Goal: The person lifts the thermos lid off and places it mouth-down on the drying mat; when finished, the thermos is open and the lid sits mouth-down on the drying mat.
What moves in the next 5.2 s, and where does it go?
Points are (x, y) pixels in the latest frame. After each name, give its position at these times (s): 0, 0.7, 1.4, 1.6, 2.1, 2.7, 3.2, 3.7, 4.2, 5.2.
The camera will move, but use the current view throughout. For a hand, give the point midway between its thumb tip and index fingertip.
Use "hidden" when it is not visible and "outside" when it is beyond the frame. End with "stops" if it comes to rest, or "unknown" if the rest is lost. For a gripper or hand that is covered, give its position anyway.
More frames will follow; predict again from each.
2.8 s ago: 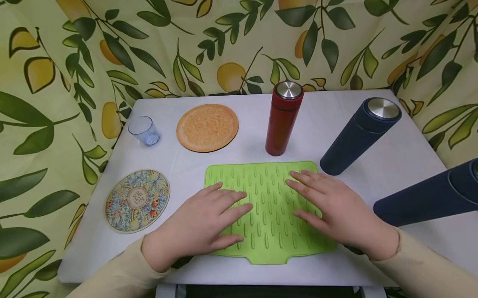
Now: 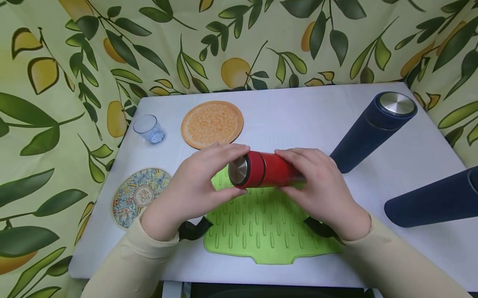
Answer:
red thermos: (280, 170) (278, 175) (278, 181) (277, 184) (274, 186) stops
red thermos lid with steel top: (246, 170) (245, 176) (244, 173) (242, 177) (239, 182) (240, 175) (240, 179) (238, 181) stops
left hand: (248, 171) (249, 182) (253, 183) (247, 183) (252, 184) (246, 180) (244, 186) (244, 186) (244, 183) (241, 188)
right hand: (281, 171) (282, 176) (276, 185) (275, 189) stops

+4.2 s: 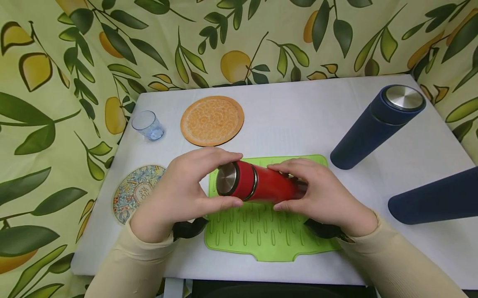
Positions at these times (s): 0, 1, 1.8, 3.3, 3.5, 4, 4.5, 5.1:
red thermos: (273, 185) (271, 184) (271, 183) (272, 124) (272, 123) (273, 118) stops
red thermos lid with steel top: (235, 179) (230, 181) (227, 176) (219, 173) (221, 172) (224, 173) stops
left hand: (243, 182) (240, 188) (231, 178) (229, 174) (231, 173) (233, 172) stops
right hand: (274, 188) (273, 189) (275, 188) (286, 124) (285, 121) (286, 115) (289, 118) (315, 146)

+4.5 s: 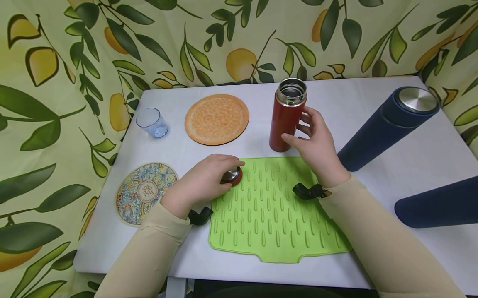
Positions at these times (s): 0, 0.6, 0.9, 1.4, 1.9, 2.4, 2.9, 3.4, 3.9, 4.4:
navy blue thermos: (377, 136) (377, 136) (377, 136) (377, 136) (376, 135) (338, 148) (299, 172) (297, 181) stops
navy thermos lid with steel top: (414, 104) (414, 104) (414, 104) (414, 104) (410, 103) (328, 124) (280, 158) (270, 169) (271, 169) (266, 170)
left hand: (239, 174) (240, 174) (244, 172) (253, 181) (261, 193) (274, 168) (288, 161) (281, 170) (275, 181) (269, 170)
right hand: (296, 118) (323, 147) (354, 160) (390, 146) (382, 134) (339, 142) (297, 169) (290, 179) (289, 181) (287, 182)

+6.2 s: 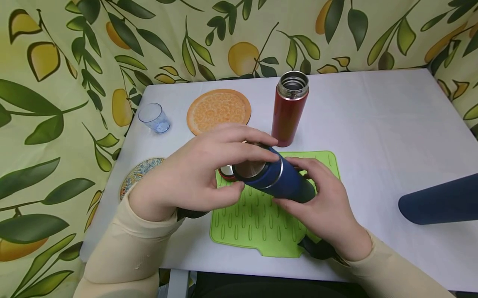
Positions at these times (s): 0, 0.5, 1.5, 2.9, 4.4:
navy blue thermos: (291, 181) (290, 183) (291, 183) (298, 173) (385, 129)
navy thermos lid with steel top: (257, 167) (258, 167) (260, 166) (245, 153) (277, 198)
left hand: (261, 171) (269, 171) (268, 174) (254, 150) (284, 199)
right hand: (283, 182) (283, 183) (284, 182) (298, 175) (387, 129)

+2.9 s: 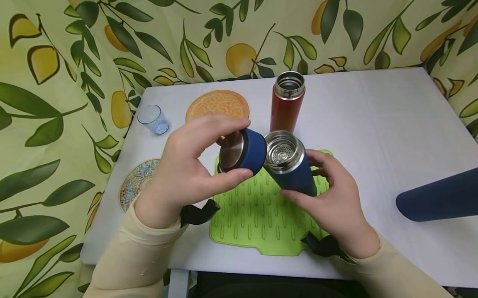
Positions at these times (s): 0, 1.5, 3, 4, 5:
navy blue thermos: (293, 171) (378, 126) stops
navy thermos lid with steel top: (241, 151) (275, 197) (271, 200) (270, 198) (267, 197)
large navy blue thermos: (442, 198) (442, 198) (442, 198) (456, 197) (428, 184)
left hand: (250, 149) (282, 198) (277, 202) (286, 195) (286, 190)
right hand: (295, 173) (383, 127) (388, 139) outside (443, 175)

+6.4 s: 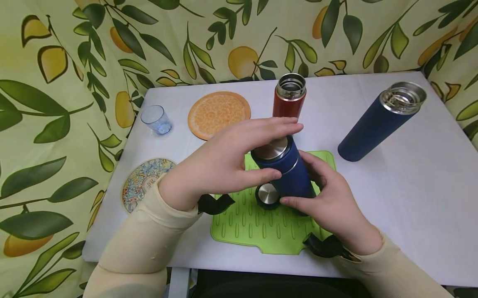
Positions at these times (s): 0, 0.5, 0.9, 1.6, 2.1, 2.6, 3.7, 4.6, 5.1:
large navy thermos lid with steel top: (274, 152) (267, 156) (271, 160) (270, 159) (270, 163) (273, 160) (275, 162) (276, 160) (277, 158)
left hand: (294, 152) (289, 160) (279, 162) (283, 158) (279, 160) (283, 157) (276, 158) (281, 156) (286, 157)
right hand: (289, 174) (286, 180) (290, 179) (289, 180) (288, 180) (290, 179) (291, 181) (295, 181) (296, 181)

